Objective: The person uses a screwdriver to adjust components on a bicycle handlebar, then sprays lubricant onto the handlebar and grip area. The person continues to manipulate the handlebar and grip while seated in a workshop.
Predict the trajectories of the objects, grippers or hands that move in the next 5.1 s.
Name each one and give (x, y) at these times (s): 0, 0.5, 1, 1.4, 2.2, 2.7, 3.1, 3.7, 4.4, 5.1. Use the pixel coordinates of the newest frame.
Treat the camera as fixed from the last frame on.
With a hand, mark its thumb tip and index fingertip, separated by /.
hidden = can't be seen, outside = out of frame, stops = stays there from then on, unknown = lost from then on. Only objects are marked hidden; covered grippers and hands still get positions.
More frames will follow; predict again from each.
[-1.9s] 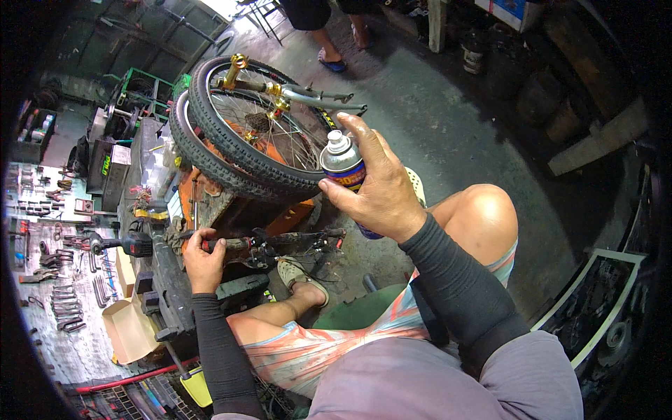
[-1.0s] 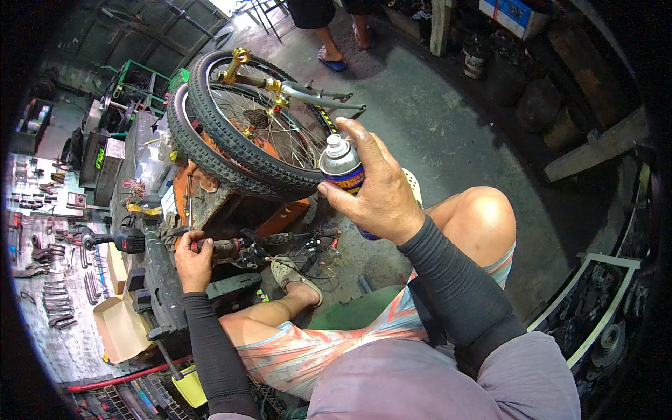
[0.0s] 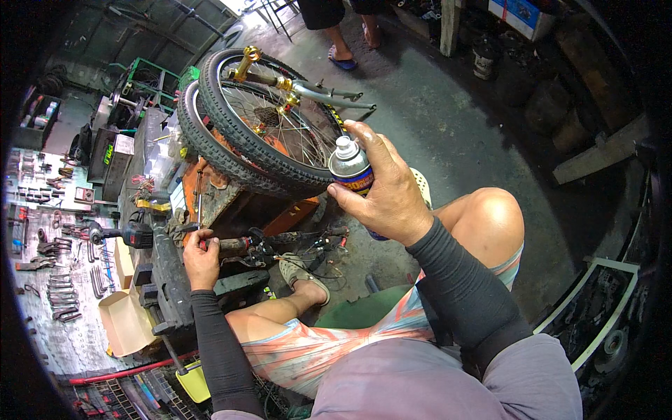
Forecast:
blue and yellow lubricant spray can: (357, 182) (349, 180) (167, 204) (155, 192) (165, 187) stops
black bicycle handlebar with brake levers: (286, 239) (277, 247) (269, 260) (263, 240) (337, 243) (429, 224) (520, 178) (424, 134) (369, 85) (372, 82)
left hand: (214, 239)/(210, 233) (224, 245)/(223, 230) (261, 242)/(258, 227) (266, 238)/(264, 222) (308, 215)/(341, 206) (344, 217)/(339, 194) (367, 172)/(366, 153) (309, 113)/(300, 81) (372, 140)/(380, 124) (383, 139)/(365, 123)
right hand: (337, 187)/(349, 122) (337, 200)/(341, 132) (173, 212)/(152, 159) (152, 195)/(140, 171) (326, 235)/(329, 181) (541, 145)/(535, 124) unknown

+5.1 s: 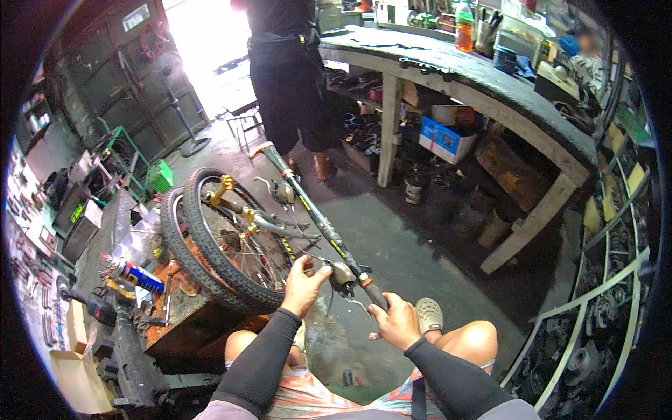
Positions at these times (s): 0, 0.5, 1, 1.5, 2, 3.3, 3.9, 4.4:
black bicycle handlebar with brake levers: (322, 224) (327, 211) (401, 296) (411, 234) (320, 259) (318, 270) stops
left hand: (329, 269)/(315, 255) (363, 282)/(332, 253) (343, 312)/(360, 276) (331, 277)/(323, 258) (342, 268)/(341, 268) (288, 246)/(294, 245) (294, 254)/(303, 251) (291, 254)/(301, 249)
right hand: (369, 309)/(379, 302) (361, 330)/(368, 302) (488, 262)/(495, 234) (467, 285)/(472, 279) (389, 318)/(396, 304) (381, 331)/(389, 324) (395, 326)/(406, 320) (395, 323)/(406, 317)

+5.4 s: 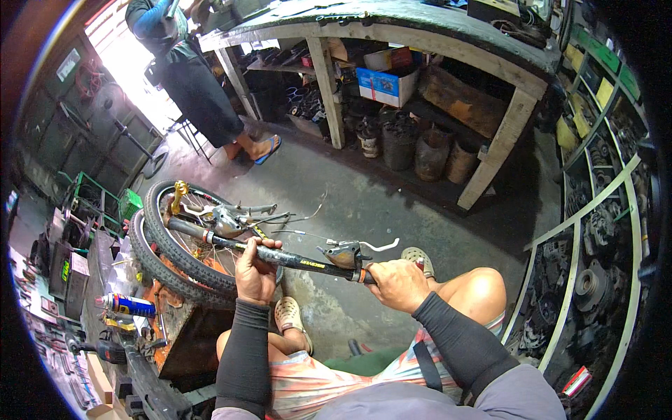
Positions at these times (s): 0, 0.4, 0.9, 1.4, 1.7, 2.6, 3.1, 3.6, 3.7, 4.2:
black bicycle handlebar with brake levers: (279, 258) (279, 254) (278, 263) (271, 265) (267, 266) (269, 264) (268, 265) (274, 267) (286, 262) (343, 248)
left hand: (247, 241)/(257, 239) (248, 237)/(257, 237) (221, 242)/(236, 258) (220, 245)/(230, 263) (219, 247)/(229, 263) (223, 244)/(229, 259) (225, 245)/(231, 260) (233, 245)/(241, 263) (246, 241)/(254, 257) (283, 276)/(270, 253)
right hand: (369, 285)/(375, 274) (369, 283)/(374, 272) (366, 269)/(374, 237) (360, 267)/(367, 237) (360, 264)/(364, 234) (364, 264)/(363, 238) (364, 262)/(365, 239) (371, 264)/(368, 236) (381, 259)/(382, 241) (448, 223)/(457, 219)

